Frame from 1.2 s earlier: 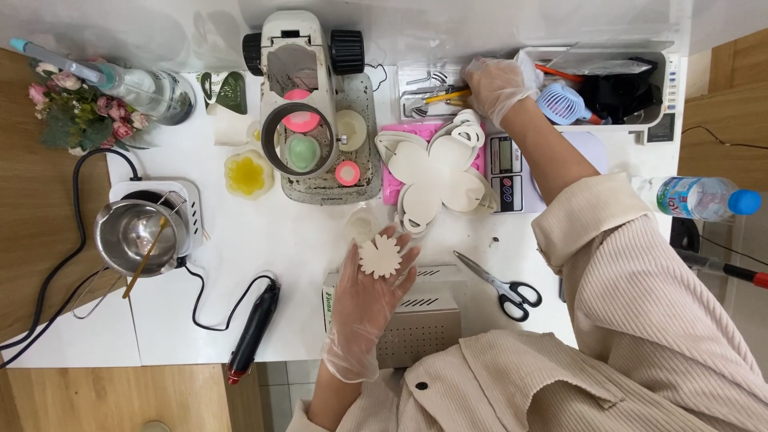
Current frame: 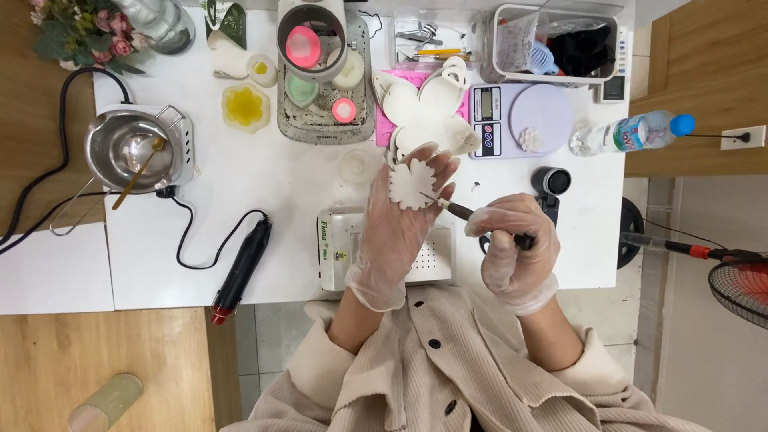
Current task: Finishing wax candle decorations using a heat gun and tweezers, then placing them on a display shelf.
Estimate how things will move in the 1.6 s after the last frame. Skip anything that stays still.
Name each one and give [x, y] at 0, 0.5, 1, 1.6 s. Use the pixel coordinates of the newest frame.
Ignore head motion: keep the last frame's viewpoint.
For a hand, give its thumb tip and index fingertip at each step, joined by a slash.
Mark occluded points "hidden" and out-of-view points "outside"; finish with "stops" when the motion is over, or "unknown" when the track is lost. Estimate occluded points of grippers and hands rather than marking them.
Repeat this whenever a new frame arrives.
white wax flower: [412, 185] [418, 212] [408, 212] [417, 218]
dark-handled metal carving tool: [476, 218] [509, 230] [479, 254] [472, 260]
left hand: [383, 161]/[430, 148] [401, 194]/[416, 175] [375, 193]/[419, 170] [384, 198]/[428, 173]
right hand: [499, 232]/[496, 217] [543, 260]/[532, 239] [505, 272]/[500, 254] [496, 276]/[494, 260]

